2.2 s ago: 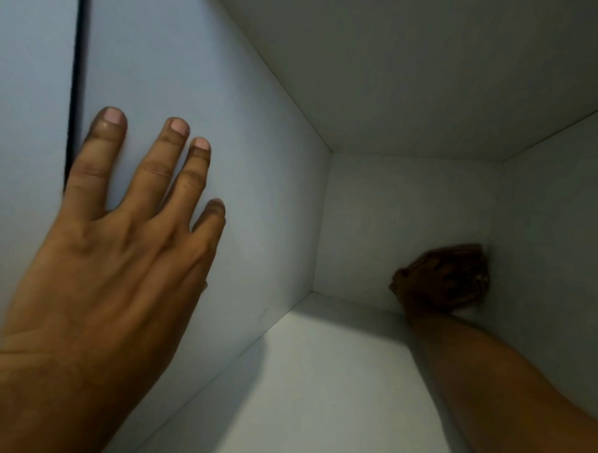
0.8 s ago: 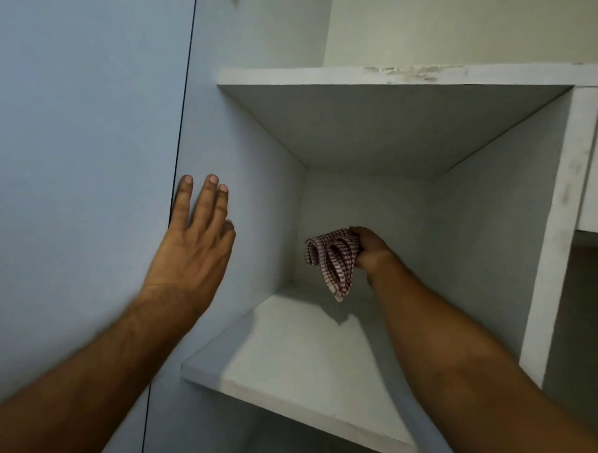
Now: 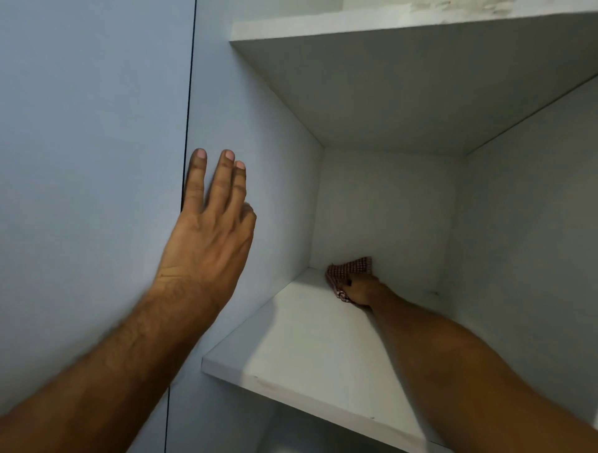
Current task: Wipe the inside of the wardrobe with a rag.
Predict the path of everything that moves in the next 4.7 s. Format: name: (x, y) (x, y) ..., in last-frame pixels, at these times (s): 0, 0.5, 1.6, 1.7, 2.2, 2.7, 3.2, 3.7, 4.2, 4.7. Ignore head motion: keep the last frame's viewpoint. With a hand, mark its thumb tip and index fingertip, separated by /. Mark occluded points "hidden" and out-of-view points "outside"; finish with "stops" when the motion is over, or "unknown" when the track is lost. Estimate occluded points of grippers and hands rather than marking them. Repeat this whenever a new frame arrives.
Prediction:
red and white checkered rag: (348, 276) (348, 277) (357, 302) (288, 299) (436, 336) (418, 352) (264, 339) (474, 420) outside outside
left hand: (250, 242)/(259, 185) (249, 247)/(261, 189) (184, 310)/(204, 256) (180, 315)/(201, 259) (182, 318)/(199, 262) (184, 319)/(197, 264) (177, 314)/(195, 259) (185, 317)/(200, 263) (181, 313)/(195, 257) (182, 311)/(190, 257)
right hand: (341, 277)/(351, 272) (335, 295)/(338, 284) (313, 320)/(329, 319) (263, 327)/(270, 327) (378, 342)/(384, 323) (378, 366)/(388, 340) (205, 383)/(232, 342) outside/(483, 421) outside outside

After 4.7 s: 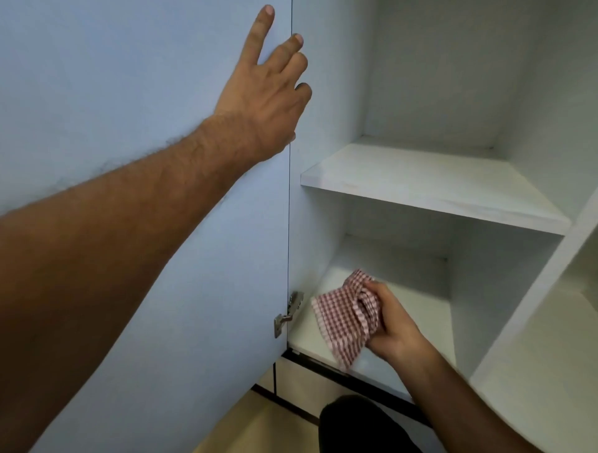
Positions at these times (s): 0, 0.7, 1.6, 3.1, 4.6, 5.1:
red and white checkered rag: (346, 316) (316, 246) (310, 285) (323, 246) hidden hidden
left hand: (293, 126)/(293, 84) (291, 125)/(290, 96) (319, 185)/(342, 160) (328, 184)/(332, 168) unknown
right hand: (360, 281)/(342, 287) (302, 270)/(299, 260) (314, 268)/(316, 261) (333, 196)/(329, 196) unknown

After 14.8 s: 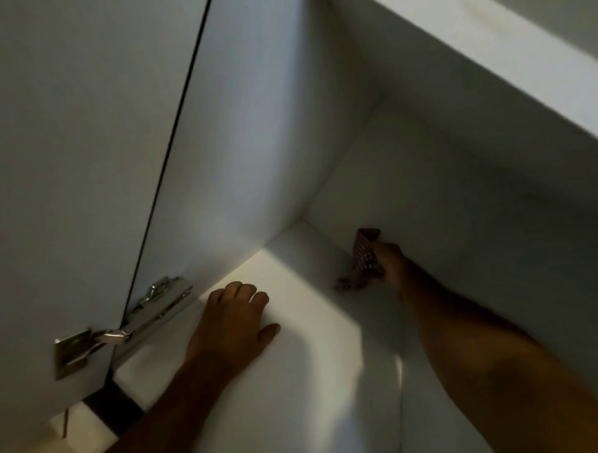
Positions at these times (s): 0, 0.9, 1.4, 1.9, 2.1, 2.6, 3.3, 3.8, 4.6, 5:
red and white checkered rag: (363, 257) (376, 231) (311, 270) (332, 251) (349, 252) (349, 313) (296, 249) (324, 259) (316, 293) (288, 311)
left hand: (274, 328)/(258, 316) (240, 371)/(241, 348) (245, 364)/(246, 339) (240, 369)/(239, 355) (242, 366)/(245, 344) (237, 371)/(235, 355) (236, 371)/(236, 358) (236, 371)/(236, 358) (230, 368)/(234, 356) (209, 405)/(214, 378)
right hand: (365, 240)/(358, 252) (369, 218)/(381, 217) (318, 296)/(322, 288) (365, 229)/(350, 235) (388, 211)/(372, 222) (331, 284)/(345, 292) (294, 265)/(300, 254) (306, 262)/(326, 248) (301, 311)/(310, 294) (256, 315)/(281, 296)

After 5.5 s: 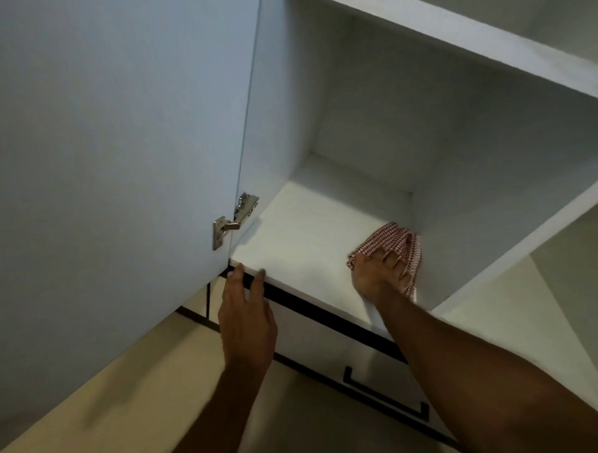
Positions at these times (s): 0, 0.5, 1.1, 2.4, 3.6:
red and white checkered rag: (389, 255) (367, 266) (286, 250) (517, 340) outside
left hand: (258, 300)/(253, 271) (262, 304)/(239, 271) (246, 312)/(232, 267) (519, 293)/(493, 267) outside
right hand: (355, 253)/(376, 247) (344, 276)/(360, 259) (264, 283)/(269, 256) (585, 283)/(505, 285) outside

